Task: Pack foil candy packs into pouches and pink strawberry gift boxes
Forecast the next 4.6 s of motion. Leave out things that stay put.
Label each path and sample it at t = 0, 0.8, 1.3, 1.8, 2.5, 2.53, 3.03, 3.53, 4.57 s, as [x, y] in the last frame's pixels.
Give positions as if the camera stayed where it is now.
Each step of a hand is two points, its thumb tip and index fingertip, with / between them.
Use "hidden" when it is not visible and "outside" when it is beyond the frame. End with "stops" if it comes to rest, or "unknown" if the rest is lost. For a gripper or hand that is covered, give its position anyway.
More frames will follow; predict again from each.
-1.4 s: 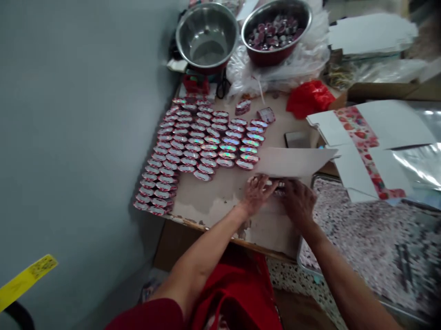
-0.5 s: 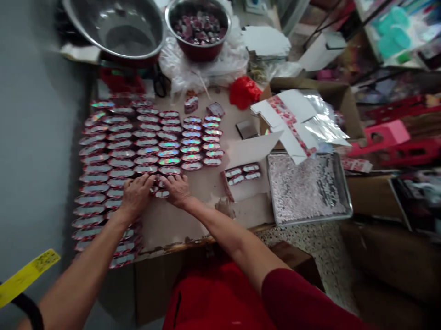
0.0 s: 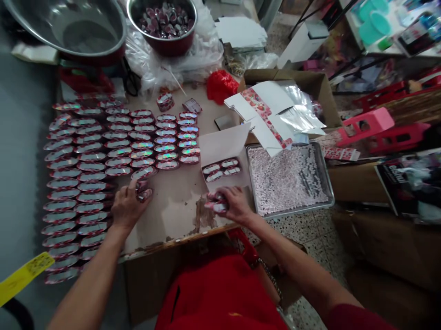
pink strawberry gift box: [223, 167] [223, 167] [223, 167] [223, 170] [220, 184] [221, 184] [221, 186] [222, 203] [215, 194]
bunch of foil candy packs: [142, 188] [216, 185] [218, 187] [212, 203] [212, 203] [212, 203] [212, 203] hidden hidden
bunch of foil candy packs: [218, 203] [234, 178] [236, 179] [228, 202] [228, 202] [228, 202] [228, 202] hidden hidden
left hand: [148, 193]/[134, 180] [226, 189]/[224, 177] [227, 191]/[226, 178] [206, 186]/[201, 181] [211, 199]/[202, 188] [211, 199]/[202, 188] [205, 194]/[199, 179] [199, 200]/[212, 190] [233, 218]/[234, 209]
right hand: [213, 209]/[214, 193] [238, 183]/[233, 172] [239, 184]/[232, 171] [245, 173]/[239, 163] [233, 198]/[238, 183] [232, 198]/[238, 183] [237, 191]/[240, 175] [239, 201]/[232, 186] [220, 204]/[216, 181]

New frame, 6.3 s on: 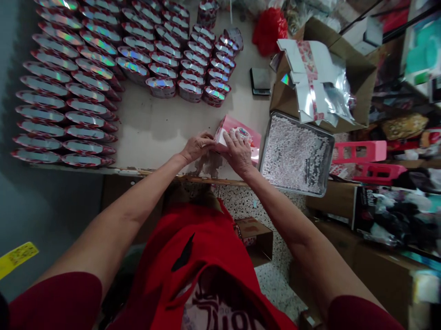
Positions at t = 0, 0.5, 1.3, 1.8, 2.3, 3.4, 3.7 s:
pink strawberry gift box: [238, 140] [239, 141] [236, 139] [270, 157] [328, 220] [272, 257] [254, 250]
left hand: [216, 147]/[217, 146] [219, 146]/[215, 141] [228, 154]/[232, 137] unknown
right hand: [221, 152]/[225, 129] [222, 151]/[221, 137] [242, 163]/[244, 150] [276, 185]/[274, 175] [341, 246]/[323, 234] [272, 254]/[271, 254] [267, 251]/[262, 247]

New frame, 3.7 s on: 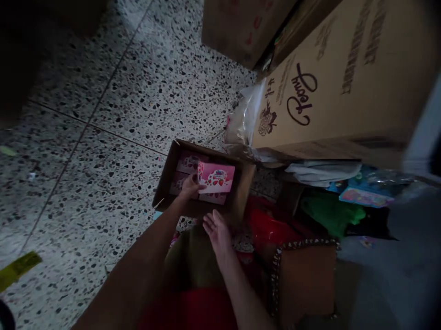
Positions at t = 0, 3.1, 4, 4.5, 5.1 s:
pink strawberry gift box: [216, 178] [207, 174] hidden hidden hidden
left hand: [208, 187]/[200, 175] [203, 208]/[205, 211] unknown
right hand: [213, 211]/[213, 209] [221, 248]/[216, 235] unknown

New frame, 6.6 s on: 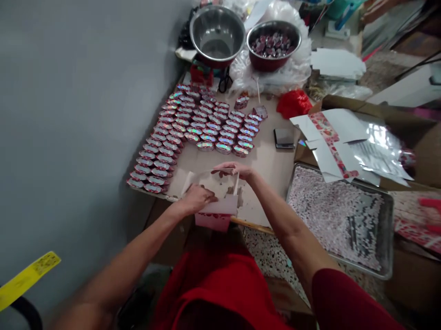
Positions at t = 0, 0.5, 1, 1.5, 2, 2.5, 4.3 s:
pink strawberry gift box: [215, 200] [220, 201] [222, 202] [218, 202] [218, 202] [216, 201] [240, 239]
left hand: [217, 200]/[211, 207] [226, 204]/[222, 207] [223, 201]/[221, 203] [202, 200]/[195, 193] [199, 195]/[198, 192] [201, 204]/[205, 195] [204, 218]/[211, 219]
right hand: [228, 175]/[214, 171] [253, 180]/[250, 172] [240, 206]/[241, 193] [233, 198]/[239, 188] [233, 187]/[227, 182] [229, 199]/[221, 193] [251, 237]/[237, 227]

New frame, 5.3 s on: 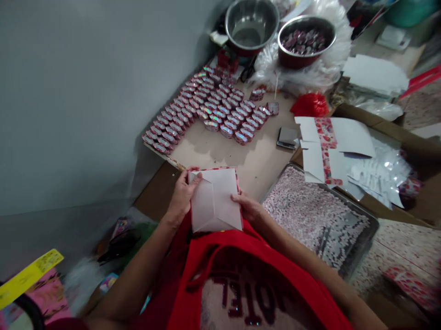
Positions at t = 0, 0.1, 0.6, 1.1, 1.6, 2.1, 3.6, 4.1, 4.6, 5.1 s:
pink strawberry gift box: [215, 200] [224, 186] [248, 155] stops
bunch of foil candy packs: [150, 138] [150, 138] [150, 138] [149, 141] [150, 140] [200, 143] [246, 150] stops
bunch of foil candy packs: [161, 146] [161, 146] [161, 146] [159, 147] [157, 144] [244, 161] [261, 158] stops
bunch of foil candy packs: [156, 128] [156, 128] [156, 128] [156, 128] [156, 128] [156, 128] [155, 126] [160, 133] [163, 136] [188, 143]
bunch of foil candy packs: [168, 135] [168, 135] [168, 135] [168, 135] [168, 135] [168, 135] [168, 135] [167, 133] [170, 141] [228, 164]
left hand: [201, 173]/[197, 168] [197, 160]/[197, 153] [167, 152]/[173, 141] [147, 142]/[153, 136] [149, 141]/[153, 137] [215, 155]/[211, 138] [164, 133]/[170, 125] [153, 133]/[158, 125] [162, 138]/[162, 131] unknown
right hand: [231, 198]/[223, 185] [242, 205]/[232, 186] [232, 181]/[227, 166] [160, 153]/[160, 141] [158, 146]/[158, 138] [239, 164]/[243, 151] [191, 155]/[195, 148] [166, 140]/[171, 129] [167, 145]/[174, 135] [219, 166]/[230, 157]

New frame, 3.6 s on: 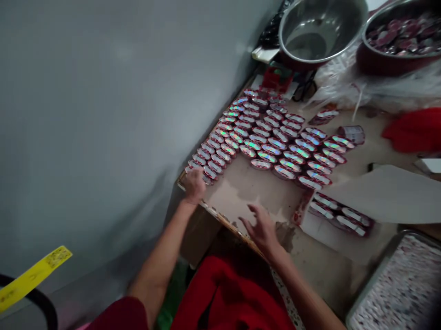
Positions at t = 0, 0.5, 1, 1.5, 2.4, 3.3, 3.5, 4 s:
pink strawberry gift box: [341, 211] [341, 211] [341, 211] [341, 211] [341, 211] [337, 227] [338, 227] [334, 224]
bunch of foil candy packs: [194, 169] [196, 171] [200, 177] [232, 189] [321, 223] [319, 241] stops
bunch of foil candy packs: [207, 176] [205, 173] [209, 183] [306, 238] [337, 233] [328, 249] stops
left hand: [205, 180]/[212, 169] [190, 174]/[195, 164] [201, 181]/[200, 173] unknown
right hand: [243, 215]/[249, 204] [205, 181]/[210, 169] [207, 189]/[214, 176] [290, 239]/[309, 227] [339, 243]/[357, 225] [356, 259]/[367, 244] [357, 260]/[372, 247] [328, 244]/[356, 237]

